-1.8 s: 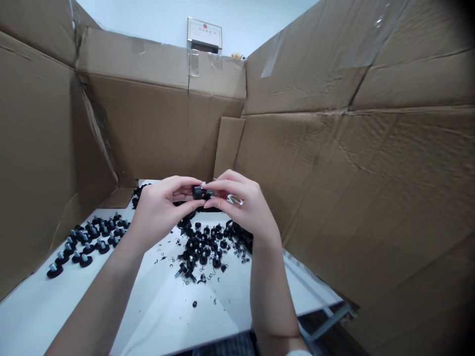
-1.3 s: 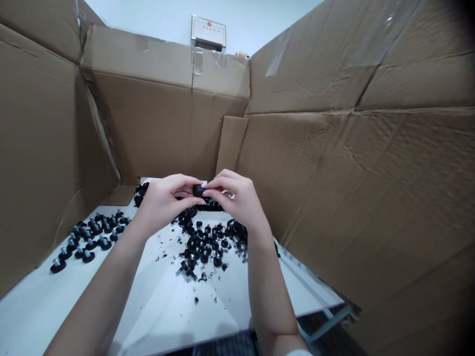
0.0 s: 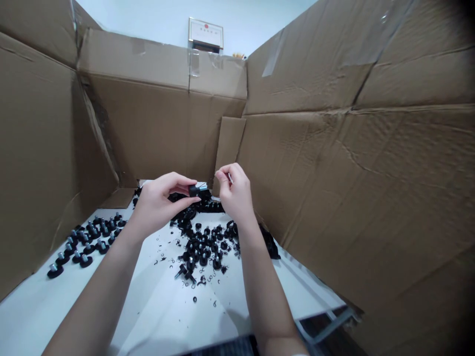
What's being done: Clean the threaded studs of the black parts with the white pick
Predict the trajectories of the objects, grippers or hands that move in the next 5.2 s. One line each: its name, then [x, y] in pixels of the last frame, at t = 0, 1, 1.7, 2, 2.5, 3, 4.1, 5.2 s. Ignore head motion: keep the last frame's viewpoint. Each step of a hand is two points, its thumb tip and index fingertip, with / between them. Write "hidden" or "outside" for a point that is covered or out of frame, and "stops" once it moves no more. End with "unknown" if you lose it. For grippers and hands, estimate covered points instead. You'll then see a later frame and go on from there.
white plastic floss pick: [229, 178] [262, 173] [288, 177] [293, 179] [242, 186] [212, 194] [227, 191] [218, 191]
black knob with threaded stud: [196, 190] [174, 179] [165, 181] [154, 177] [165, 186] [189, 188] [194, 188] [190, 184]
left hand: [199, 200]/[196, 186] [181, 190]/[175, 177] [168, 188]/[165, 178] [158, 184]/[154, 175] [169, 194]/[168, 180] [186, 181]/[192, 195] [199, 196]/[194, 183] [194, 192]/[185, 180]
right hand: [220, 171]/[220, 181] [255, 164]/[251, 172] [286, 164]/[280, 171] [289, 164]/[284, 171] [230, 183]/[230, 188] [191, 193]/[186, 179] [214, 175]/[210, 185] [193, 190]/[193, 177]

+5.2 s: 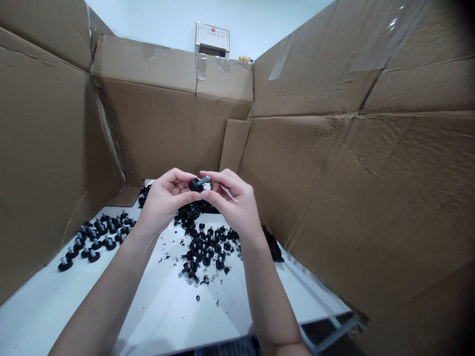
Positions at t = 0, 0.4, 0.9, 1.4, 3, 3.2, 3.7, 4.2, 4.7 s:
white plastic floss pick: [225, 191] [230, 194] [225, 193] [258, 192] [265, 182] [255, 183] [248, 186] hidden hidden
black knob with threaded stud: [197, 184] [199, 183] [198, 182] [188, 175] hidden hidden hidden hidden hidden
black knob with threaded stud: hidden hidden hidden hidden hidden hidden [204, 218] [197, 187] [202, 179]
left hand: [202, 192]/[192, 180] [208, 194]/[194, 182] [200, 186]/[192, 183] [194, 181]/[188, 176] unknown
right hand: [201, 190]/[201, 177] [204, 182]/[204, 189] [204, 180]/[202, 188] [235, 171]/[230, 176] [251, 174]/[247, 179] [242, 174]/[239, 181] [232, 180]/[229, 183] [196, 190]/[200, 192] [203, 178]/[203, 185]

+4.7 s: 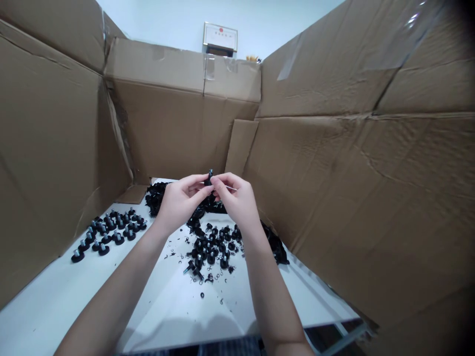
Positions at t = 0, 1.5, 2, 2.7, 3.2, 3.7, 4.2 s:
black knob with threaded stud: [209, 179] [201, 180] stops
left hand: [214, 187]/[211, 179] [208, 188]/[197, 173] [212, 187]/[202, 181] [210, 186]/[200, 182] [210, 187]/[201, 184] [201, 169]/[205, 181] [209, 189]/[204, 175]
right hand: [210, 178]/[210, 184] [232, 175]/[224, 165] [228, 179]/[220, 179] [225, 183]/[216, 180] [226, 179]/[218, 181] [223, 187]/[214, 184] [225, 185]/[217, 183]

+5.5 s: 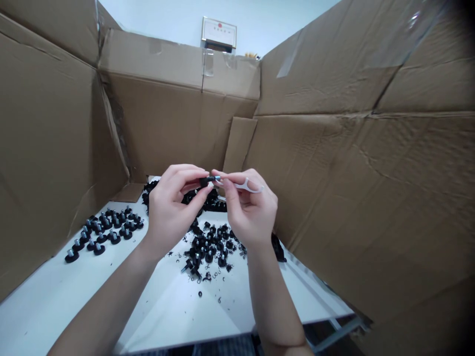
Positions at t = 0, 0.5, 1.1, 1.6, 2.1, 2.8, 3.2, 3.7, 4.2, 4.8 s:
white plastic floss pick: [240, 185] [260, 192] [253, 179] [245, 181] [245, 185] [230, 180] [238, 186] [230, 181] [232, 180] [245, 176]
black knob with threaded stud: [206, 181] [207, 182] [200, 180] [200, 177] [205, 182] [202, 178] [202, 182] [199, 185] [202, 186] [190, 172]
left hand: [209, 188]/[211, 177] [210, 191]/[211, 177] [203, 192]/[201, 176] [204, 184]/[200, 169] [211, 189]/[205, 178] [207, 184]/[202, 175] [205, 190]/[206, 176] [202, 195]/[203, 181] [203, 194]/[205, 182] [194, 174]/[189, 169]
right hand: [227, 182]/[218, 178] [240, 178]/[230, 163] [235, 174]/[237, 174] [234, 174]/[226, 163] [228, 182]/[221, 179] [217, 174]/[210, 176] [223, 173]/[210, 162] [210, 187]/[206, 175] [215, 181]/[215, 178] [228, 169]/[226, 172]

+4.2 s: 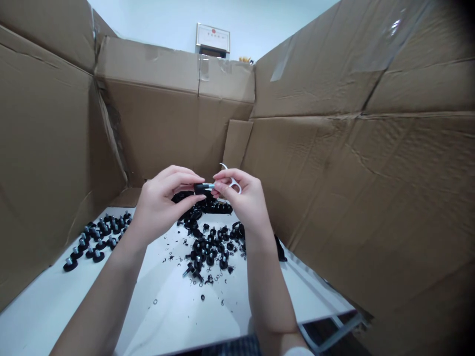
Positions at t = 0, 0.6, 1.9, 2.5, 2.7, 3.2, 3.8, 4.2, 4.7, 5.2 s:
white plastic floss pick: [232, 182] [244, 177] [223, 184] [225, 189] [234, 187] [271, 176] [253, 176] [228, 181] [233, 183] [265, 174]
black knob with threaded stud: [202, 189] [190, 175] [202, 191] [205, 192] [209, 193] [187, 189] [182, 175] [207, 184] [199, 178] [200, 182]
left hand: [203, 196]/[205, 185] [194, 177]/[189, 172] [208, 196]/[202, 190] [203, 192]/[207, 192] [208, 198]/[209, 194] [186, 192]/[179, 181] [176, 166]/[185, 169] [203, 176]/[206, 184] [198, 175]/[194, 177] [203, 192]/[196, 183]
right hand: [215, 183]/[215, 180] [227, 171]/[225, 174] [203, 180]/[200, 180] [211, 181]/[211, 198] [219, 180]/[223, 197] [263, 165]/[258, 179] [240, 169]/[236, 176] [209, 181]/[208, 185] [217, 179]/[209, 180] [254, 162]/[250, 170]

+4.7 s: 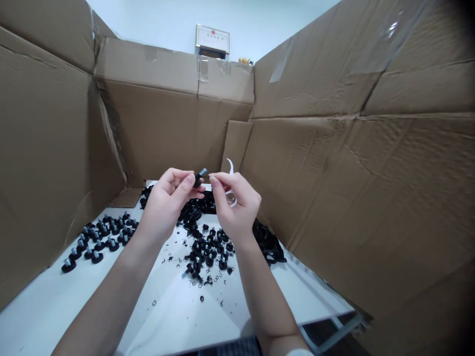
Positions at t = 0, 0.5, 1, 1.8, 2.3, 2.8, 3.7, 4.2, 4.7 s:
white plastic floss pick: [232, 184] [264, 174] [294, 175] [280, 174] [216, 179] [237, 178] [256, 173] [223, 178] [222, 174]
black knob with threaded stud: [198, 179] [199, 182] [174, 178] [160, 172] [202, 183] [200, 187] [175, 169] [198, 181] [203, 183]
left hand: [197, 175]/[193, 177] [202, 193]/[195, 184] [176, 185]/[169, 177] [158, 169]/[154, 167] [204, 192]/[199, 177] [198, 193]/[196, 183] [180, 177]/[172, 166] [201, 187]/[192, 177] [206, 190]/[200, 181]
right hand: [215, 180]/[208, 181] [253, 163]/[249, 170] [285, 161]/[281, 169] [266, 165]/[263, 170] [204, 181]/[199, 170] [222, 173]/[218, 180] [241, 167]/[238, 174] [205, 179]/[202, 170] [206, 179]/[202, 180]

